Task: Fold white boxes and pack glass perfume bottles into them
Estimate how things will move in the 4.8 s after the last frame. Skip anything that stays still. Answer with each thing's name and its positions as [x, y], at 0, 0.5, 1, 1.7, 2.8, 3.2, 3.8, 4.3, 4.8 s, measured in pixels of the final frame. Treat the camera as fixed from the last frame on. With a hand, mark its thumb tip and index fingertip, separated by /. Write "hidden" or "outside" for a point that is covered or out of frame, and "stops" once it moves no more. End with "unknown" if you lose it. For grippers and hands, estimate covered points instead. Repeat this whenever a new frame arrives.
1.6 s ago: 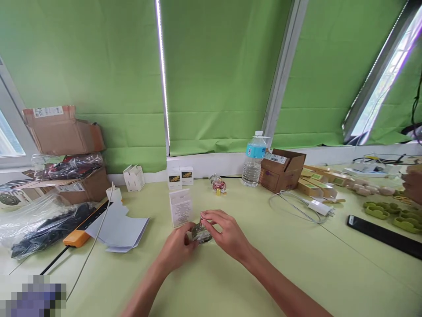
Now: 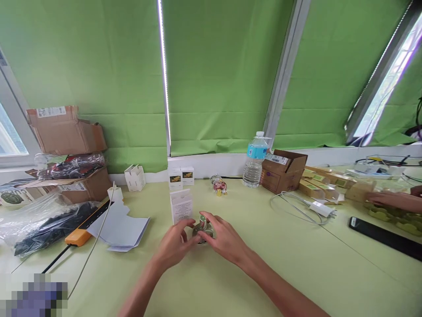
clear glass perfume bottle with silver cap: [202, 232] [201, 233] [204, 218] [210, 212] [205, 223] [205, 224] [204, 225] hidden hidden
white perfume box with white flower picture: [182, 208] [182, 208] [185, 209] [194, 217] [197, 222] [198, 224] [201, 227] stops
left hand: [198, 236]/[198, 225] [178, 216]/[169, 203] [180, 215]/[174, 202] [187, 224]/[184, 207] [187, 227]/[189, 211] [188, 230]/[191, 212] [189, 232]/[194, 215] [189, 232]/[197, 221] [188, 232]/[196, 220]
right hand: [202, 233]/[200, 213] [204, 234]/[207, 233] [207, 223]/[208, 214] [218, 220]/[216, 208] [212, 230]/[206, 220] [211, 230]/[206, 222] [210, 231]/[203, 224] [210, 231]/[202, 227] [210, 228]/[201, 226]

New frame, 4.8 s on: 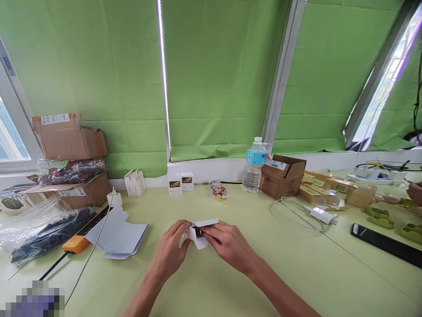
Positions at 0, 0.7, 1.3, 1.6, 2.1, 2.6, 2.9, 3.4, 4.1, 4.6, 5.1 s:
left hand: [186, 239]/[194, 226] [191, 235]/[188, 219] [195, 237]/[198, 225] [193, 226]/[193, 225] [192, 228]/[194, 222] [194, 231]/[199, 225] [194, 233]/[199, 226] [194, 235]/[199, 225] [195, 228]/[196, 239] [193, 236]/[195, 227] [195, 236]/[197, 232]
right hand: [208, 234]/[199, 232] [211, 231]/[205, 217] [214, 225]/[212, 211] [212, 225]/[208, 209] [210, 227]/[205, 221] [209, 229]/[203, 224] [210, 229]/[203, 226] [211, 229]/[202, 226] [210, 228]/[212, 231] [203, 261]/[202, 244] [207, 244]/[204, 232]

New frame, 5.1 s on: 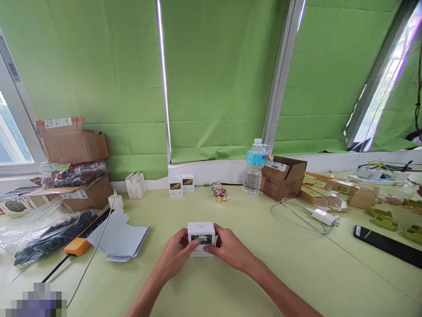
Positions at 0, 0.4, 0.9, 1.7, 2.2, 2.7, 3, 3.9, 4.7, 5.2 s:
white perfume box with white flower picture: [201, 240] [197, 227] [196, 201] [189, 185] stops
white perfume box with red picture: [139, 186] [139, 186] [139, 186] [139, 186] [139, 186] [139, 186] [139, 186] [142, 188] [188, 210] [195, 212]
left hand: [196, 239]/[198, 234] [182, 224]/[183, 230] [181, 222]/[181, 232] [181, 222]/[182, 232] [180, 222]/[182, 231] [179, 221]/[181, 230] [178, 224]/[180, 232] [179, 226]/[181, 230] [182, 226]/[182, 226] [187, 229]/[184, 222]
right hand: [208, 247]/[205, 235] [202, 233]/[202, 222] [199, 208]/[201, 201] [193, 199]/[195, 196] [191, 199]/[193, 196] [181, 199]/[181, 202] [160, 190]/[162, 192] [138, 196]/[140, 193] [192, 230]/[187, 221] [198, 231]/[188, 219]

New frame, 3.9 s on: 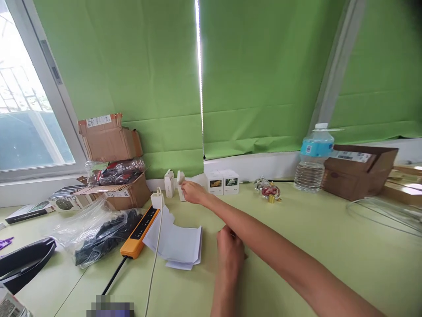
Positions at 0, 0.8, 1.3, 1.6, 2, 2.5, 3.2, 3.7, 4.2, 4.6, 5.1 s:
white perfume box with red picture: [181, 187] [250, 211] [284, 215] [275, 220] [281, 228] [289, 229] stops
white cardboard box insert: [173, 240] [173, 240] [173, 240] [173, 240] [173, 240] [173, 240] [184, 240] [183, 240] [184, 234] [196, 207] [249, 218]
left hand: [244, 231]/[245, 237] [248, 232]/[244, 231] [259, 236]/[248, 227] [257, 237]/[248, 230] [255, 243]/[249, 232] [232, 228]/[229, 221] [181, 227]/[173, 216] [168, 233]/[165, 221] [181, 226]/[178, 221] [185, 212]/[180, 209] [227, 216]/[220, 205]
right hand: [182, 195]/[182, 193] [261, 237]/[248, 225] [287, 241]/[269, 225] [289, 217]/[275, 207] [283, 222]/[272, 217] [276, 223]/[270, 222] [275, 227]/[269, 228] [275, 227]/[269, 229] [277, 227]/[271, 228] [285, 215]/[280, 223] [307, 257]/[285, 249]

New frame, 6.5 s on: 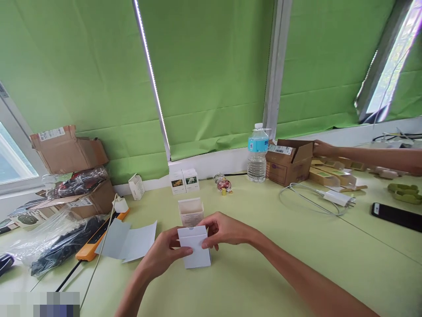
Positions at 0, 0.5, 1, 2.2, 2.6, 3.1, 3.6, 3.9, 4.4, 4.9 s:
white perfume box with red picture: [192, 214] [192, 214] [192, 214] [201, 235] [201, 235] [201, 236] [198, 232] [194, 230] [192, 222] [190, 217]
white cardboard box insert: [194, 247] [197, 235] [203, 199] [202, 208] [201, 209] [198, 212] [193, 216] [191, 215] [190, 207] [187, 204]
left hand: [193, 250]/[196, 235] [171, 219]/[172, 217] [188, 224]/[185, 209] [188, 229]/[188, 219] [189, 232]/[190, 222] [190, 233]/[190, 222] [187, 230]/[183, 216] [186, 229]/[178, 210] [191, 231]/[189, 223] [190, 228]/[186, 219]
right hand: [206, 252]/[196, 240] [205, 232]/[202, 229] [214, 198]/[210, 193] [211, 203]/[208, 188] [210, 203]/[208, 197] [209, 208]/[204, 197] [206, 216]/[201, 217] [206, 220]/[199, 221] [215, 200]/[212, 194] [219, 194]/[233, 182]

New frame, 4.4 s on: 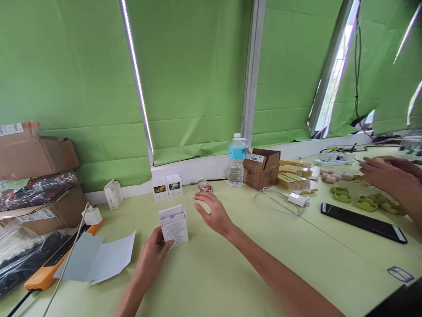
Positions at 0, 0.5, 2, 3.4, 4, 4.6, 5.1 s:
red patterned glass perfume bottle: [206, 189] [207, 190] [206, 227] [188, 246] [187, 246] stops
gold bottle cap: [205, 197] [206, 197] [209, 234] [190, 268] stops
left hand: [173, 239]/[171, 230] [172, 236]/[168, 227] [168, 239]/[169, 242] [186, 254]/[187, 244] stops
right hand: [198, 206]/[195, 199] [202, 199]/[214, 187] [200, 237]/[206, 216] [200, 262]/[194, 245] [205, 242]/[201, 243] [188, 231]/[184, 229] [190, 235]/[183, 234]

